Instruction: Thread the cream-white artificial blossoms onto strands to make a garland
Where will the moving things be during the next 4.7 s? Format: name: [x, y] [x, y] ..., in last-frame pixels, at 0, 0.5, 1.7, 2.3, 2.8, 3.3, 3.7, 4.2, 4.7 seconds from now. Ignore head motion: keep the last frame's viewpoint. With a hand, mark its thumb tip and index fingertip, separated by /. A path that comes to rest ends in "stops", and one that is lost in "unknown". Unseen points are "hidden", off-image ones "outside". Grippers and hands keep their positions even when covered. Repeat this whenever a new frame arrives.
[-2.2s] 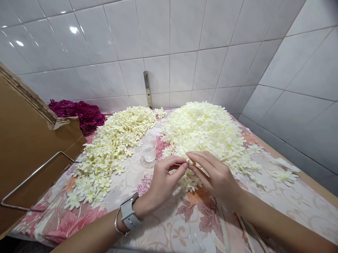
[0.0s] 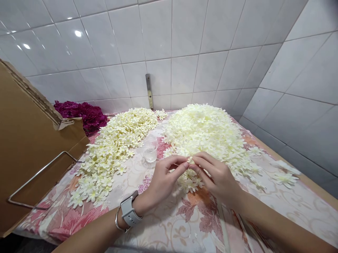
left hand: [190, 163]/[193, 166] [192, 165]/[201, 162] [190, 161]/[194, 168] [192, 165]/[195, 169] [191, 165]/[193, 173] [191, 165]/[192, 171] [191, 164]/[192, 170] [190, 165]/[193, 171] [188, 167]/[190, 172]
right hand: [194, 163]/[190, 165] [195, 162]/[185, 151] [192, 165]/[186, 161] [192, 163]/[193, 166] [192, 163]/[194, 167] [193, 162]/[192, 167] [190, 166]/[189, 164] [190, 168]/[186, 165] [197, 158]/[192, 158]

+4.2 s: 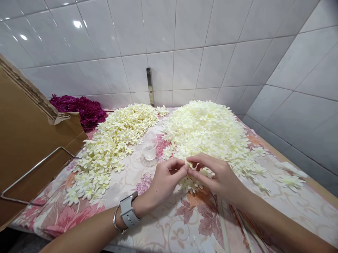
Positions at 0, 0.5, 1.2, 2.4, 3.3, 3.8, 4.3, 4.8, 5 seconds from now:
cream-white artificial blossom: [188, 164] [188, 163] [186, 163] [190, 159] [187, 161] [189, 162] [187, 158] stops
left hand: [190, 165]/[193, 171] [188, 167]/[190, 172] [186, 165]/[187, 170] [188, 161]/[192, 166] [187, 159]/[184, 167] [189, 161]/[184, 168] [187, 159]/[181, 165] stops
right hand: [191, 169]/[186, 164] [198, 158]/[192, 157] [204, 149]/[211, 156] [196, 161]/[190, 161] [195, 164]/[188, 161] [196, 157]/[204, 164] [196, 157]/[197, 156] [197, 156]/[208, 161] [200, 153]/[202, 150]

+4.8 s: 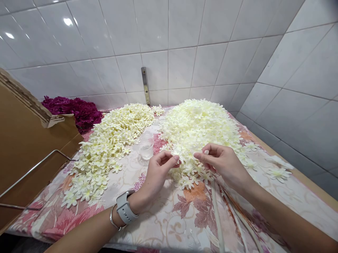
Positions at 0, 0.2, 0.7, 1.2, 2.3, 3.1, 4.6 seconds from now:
cream-white artificial blossom: [180, 156] [180, 156] [187, 160] [186, 164] [183, 159] [163, 138] hidden
left hand: [181, 156]/[178, 162] [181, 156]/[178, 162] [187, 161]/[194, 167] [186, 162]/[189, 168] [180, 157]/[181, 163] [160, 140]/[163, 143] [179, 155]/[180, 154]
right hand: [192, 154]/[202, 158] [195, 150]/[196, 148] [190, 161]/[189, 162] [190, 162]/[192, 168] [198, 149]/[198, 150] [185, 161]/[181, 157] [187, 152]/[181, 150]

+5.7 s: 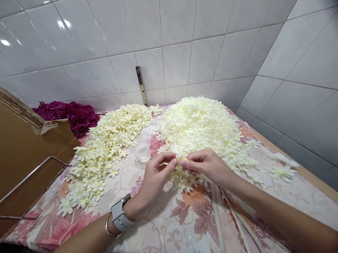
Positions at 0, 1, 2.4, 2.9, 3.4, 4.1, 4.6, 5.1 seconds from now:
cream-white artificial blossom: [179, 160] [179, 157] [179, 159] [177, 161] [183, 155] [180, 159] [178, 156] [170, 154]
left hand: [179, 160]/[179, 158] [176, 159]/[178, 160] [177, 160]/[179, 161] [176, 159]/[175, 157] [178, 164]/[189, 164] [178, 162]/[178, 159] [174, 155]/[174, 159] [168, 152]/[169, 156]
right hand: [178, 163]/[188, 174] [182, 159]/[185, 169] [183, 159]/[183, 164] [181, 164]/[189, 176] [179, 163]/[193, 169] [181, 162]/[198, 173] [181, 157]/[190, 170] [195, 141]/[199, 152]

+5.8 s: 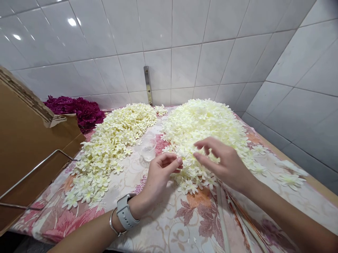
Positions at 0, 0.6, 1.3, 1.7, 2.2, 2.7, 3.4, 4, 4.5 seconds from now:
cream-white artificial blossom: [182, 160] [187, 163] [183, 158] [177, 156] [189, 162] [189, 163] [165, 143] hidden hidden
left hand: [183, 158]/[181, 162] [185, 159]/[184, 163] [178, 155]/[177, 158] [176, 153]/[174, 156] [187, 163]/[188, 161] [188, 163]/[189, 162] [162, 141]/[163, 143] [182, 158]/[181, 161] [190, 165]/[189, 165]
right hand: [195, 152]/[194, 150] [188, 161]/[203, 174] [190, 159]/[194, 168] [205, 145]/[210, 150] [191, 163]/[188, 170] [189, 164]/[198, 177] [191, 160]/[200, 171] [203, 144]/[210, 150] [189, 164]/[193, 174]

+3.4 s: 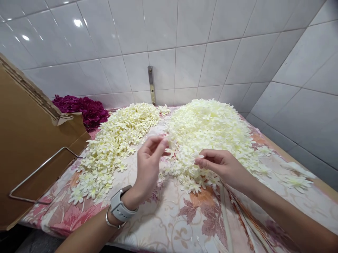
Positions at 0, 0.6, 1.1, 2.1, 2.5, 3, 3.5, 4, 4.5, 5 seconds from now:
cream-white artificial blossom: hidden hidden hidden hidden hidden hidden hidden hidden [129, 177] [149, 174]
left hand: [167, 139]/[167, 142] [186, 157]/[185, 159] [194, 164]/[193, 164] [198, 187]/[196, 181] [118, 164]/[127, 159] [120, 172]/[127, 171] [126, 184]/[131, 176] [128, 183]/[132, 180] [128, 182]/[134, 171] [147, 172]/[155, 174]
right hand: [195, 158]/[204, 170] [207, 143]/[214, 149] [193, 163]/[197, 173] [219, 139]/[216, 138] [215, 146]/[212, 149] [155, 140]/[151, 145] [146, 158]/[147, 154] [146, 157]/[146, 154] [140, 155]/[142, 152] [152, 176]/[151, 178]

